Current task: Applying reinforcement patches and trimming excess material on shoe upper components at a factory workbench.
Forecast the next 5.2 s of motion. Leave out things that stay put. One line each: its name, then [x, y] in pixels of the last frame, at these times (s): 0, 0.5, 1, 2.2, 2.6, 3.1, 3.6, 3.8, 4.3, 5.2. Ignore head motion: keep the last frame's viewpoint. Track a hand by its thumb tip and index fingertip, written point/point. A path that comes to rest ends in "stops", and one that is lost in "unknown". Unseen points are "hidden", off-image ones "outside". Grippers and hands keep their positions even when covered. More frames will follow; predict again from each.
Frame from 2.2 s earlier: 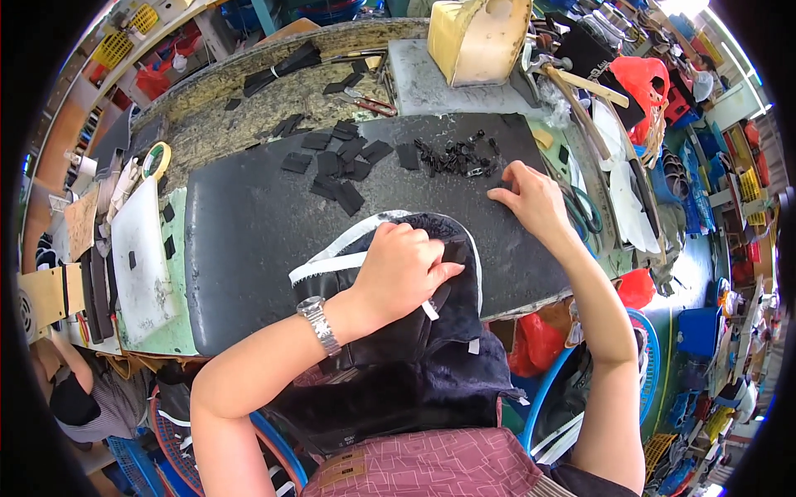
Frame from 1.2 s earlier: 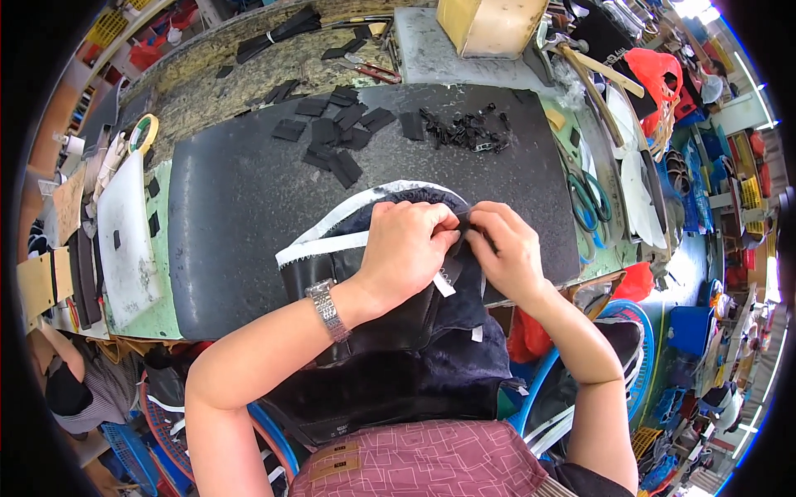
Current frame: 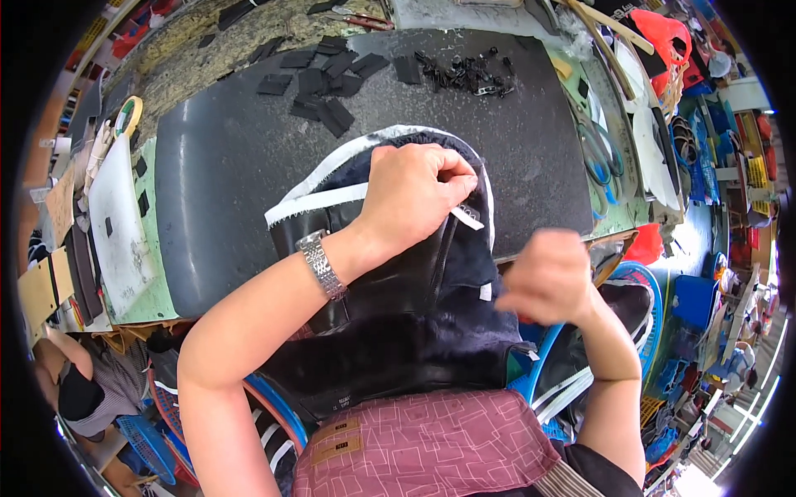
black fur-lined boot upper with white edge: [392, 248] [391, 252] [307, 329] [325, 354] [331, 346] [314, 291] [317, 330] [306, 276] [380, 159] [341, 151]
left hand: [466, 182]/[463, 178] [466, 175]/[462, 172] [134, 236]/[140, 246] [324, 273]/[335, 271] [345, 276]/[351, 278] [295, 233]/[307, 242] [349, 277]/[363, 275] [376, 233]/[391, 230] [353, 136]/[353, 158] [327, 190]/[329, 183]
right hand: [495, 298]/[507, 279] [480, 279]/[474, 265] [515, 288]/[509, 291] [368, 297]/[323, 213] [379, 293]/[333, 228] [397, 354]/[367, 349] [368, 311]/[337, 291] [405, 272]/[344, 229] [412, 243]/[395, 232] [388, 222]/[381, 208]

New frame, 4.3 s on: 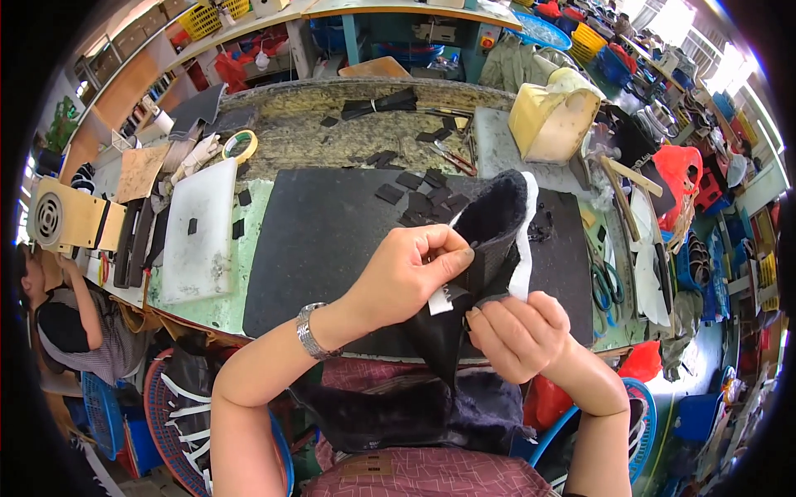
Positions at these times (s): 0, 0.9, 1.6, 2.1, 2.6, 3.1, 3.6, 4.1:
black fur-lined boot upper with white edge: [479, 273] [463, 264] [459, 273] [451, 280] [444, 277] stops
left hand: [468, 257]/[461, 268] [455, 282]/[453, 278] [447, 296]/[440, 304] [443, 305]/[438, 311] [435, 289]/[431, 287] [429, 295]/[425, 290] [422, 297]/[421, 293] [419, 297]/[417, 297]
right hand: [484, 322]/[480, 313] [473, 309]/[477, 299] [464, 319]/[463, 318] [458, 325]/[458, 319] [456, 327]/[447, 304] [454, 331]/[446, 302] [455, 331]/[445, 306] [445, 328]/[438, 309]

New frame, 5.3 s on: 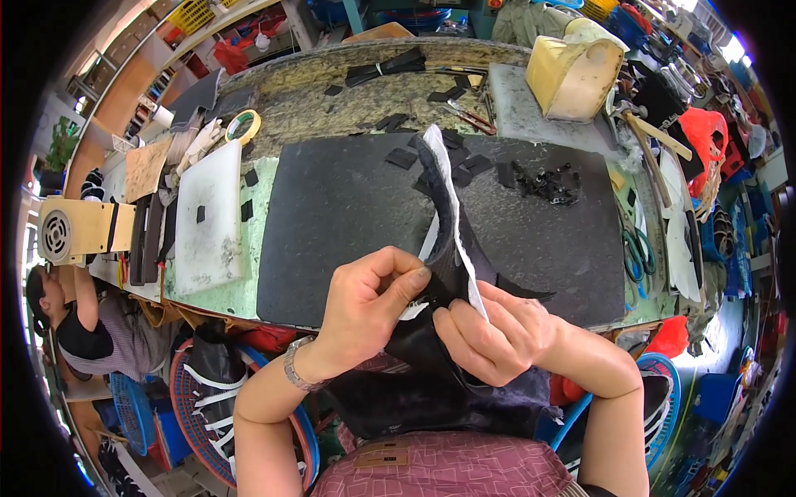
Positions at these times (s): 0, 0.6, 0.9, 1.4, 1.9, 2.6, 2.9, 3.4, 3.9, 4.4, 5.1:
black fur-lined boot upper with white edge: [453, 258] [455, 260] [454, 259] [447, 262] [449, 259] [384, 296] [385, 296] [390, 292] [416, 228] [482, 278] [495, 275]
green-handled scissors: [636, 244] [636, 244] [636, 244] [636, 244] [636, 244] [636, 244] [636, 244] [636, 244] [636, 244] [631, 238] [611, 286]
left hand: [424, 273]/[421, 279] [424, 277]/[424, 279] [422, 277]/[420, 280] [410, 274]/[408, 280] [420, 291]/[413, 293] [375, 360]/[365, 335] [371, 362]/[357, 337] [382, 357]/[367, 326] [332, 248]/[331, 237] [511, 246]/[505, 235] [540, 262]/[532, 255]
right hand: [457, 324]/[448, 309] [459, 315]/[446, 300] [450, 315]/[444, 301] [447, 342]/[442, 330] [449, 334]/[442, 323] [465, 287]/[497, 202] [451, 294]/[476, 195] [460, 281]/[504, 174] [455, 366]/[456, 314] [637, 257]/[643, 237] [627, 316]/[642, 274]

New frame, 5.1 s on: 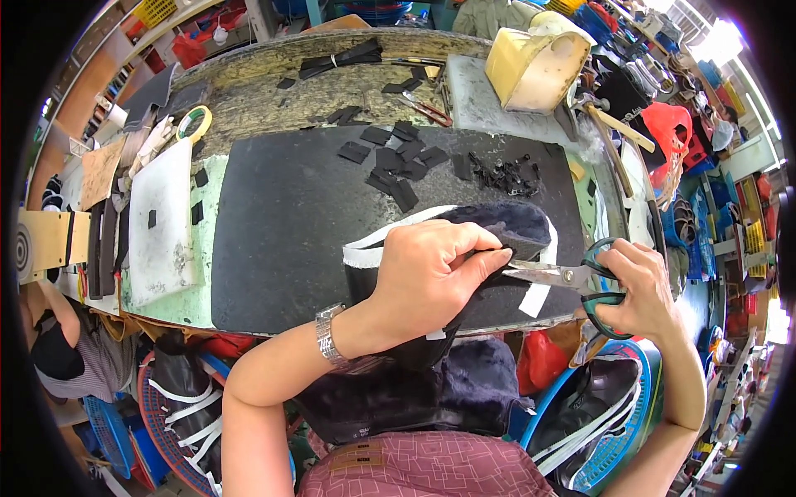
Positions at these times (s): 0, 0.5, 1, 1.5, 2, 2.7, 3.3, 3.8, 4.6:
black fur-lined boot upper with white edge: [454, 273] [449, 268] [447, 268] [453, 268] [454, 269] [304, 171] [278, 80] [290, 79] [311, 78]
black fur-lined boot upper with white edge: [410, 395] [410, 395] [410, 395] [410, 395] [410, 395] [410, 395] [410, 395] [412, 389] [419, 290]
green-handled scissors: [575, 278] [567, 274] [566, 273] [552, 280] [559, 255] [607, 235] stops
left hand: [501, 259]/[492, 251] [488, 246]/[479, 239] [483, 244]/[474, 240] [487, 246]/[479, 237] [471, 240]/[429, 155] [305, 156]/[310, 192] [296, 83]/[293, 90] [309, 406]/[346, 391] [426, 277]/[458, 233]
right hand: [592, 307]/[607, 266] [585, 305]/[596, 263] [582, 307]/[597, 260] [553, 317]/[585, 283] [550, 295]/[582, 288] [471, 307]/[472, 249] [454, 398]/[432, 371] [505, 409]/[481, 387] [500, 260]/[502, 247]

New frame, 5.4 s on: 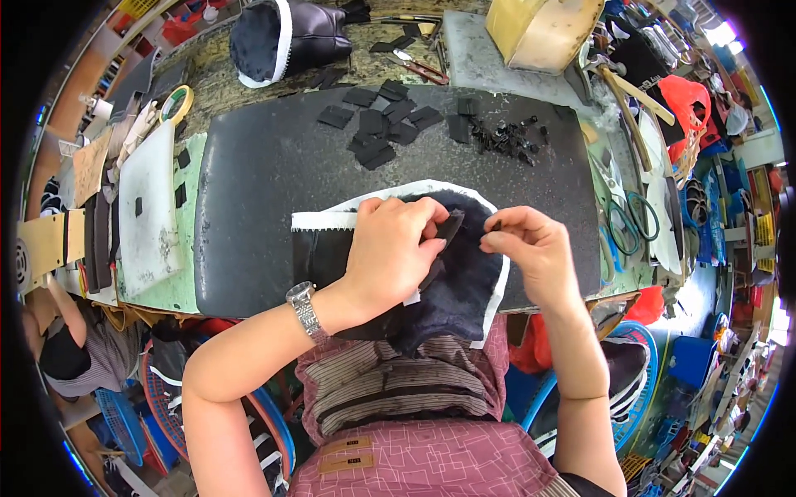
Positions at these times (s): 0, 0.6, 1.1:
small black zipper slider: [495, 227] [449, 240] hidden
left hand: [439, 244]/[437, 225] [442, 227]/[439, 224] [462, 240]/[460, 233]
right hand: [491, 238]/[488, 223] [445, 246]/[458, 201] [490, 342]/[482, 332]

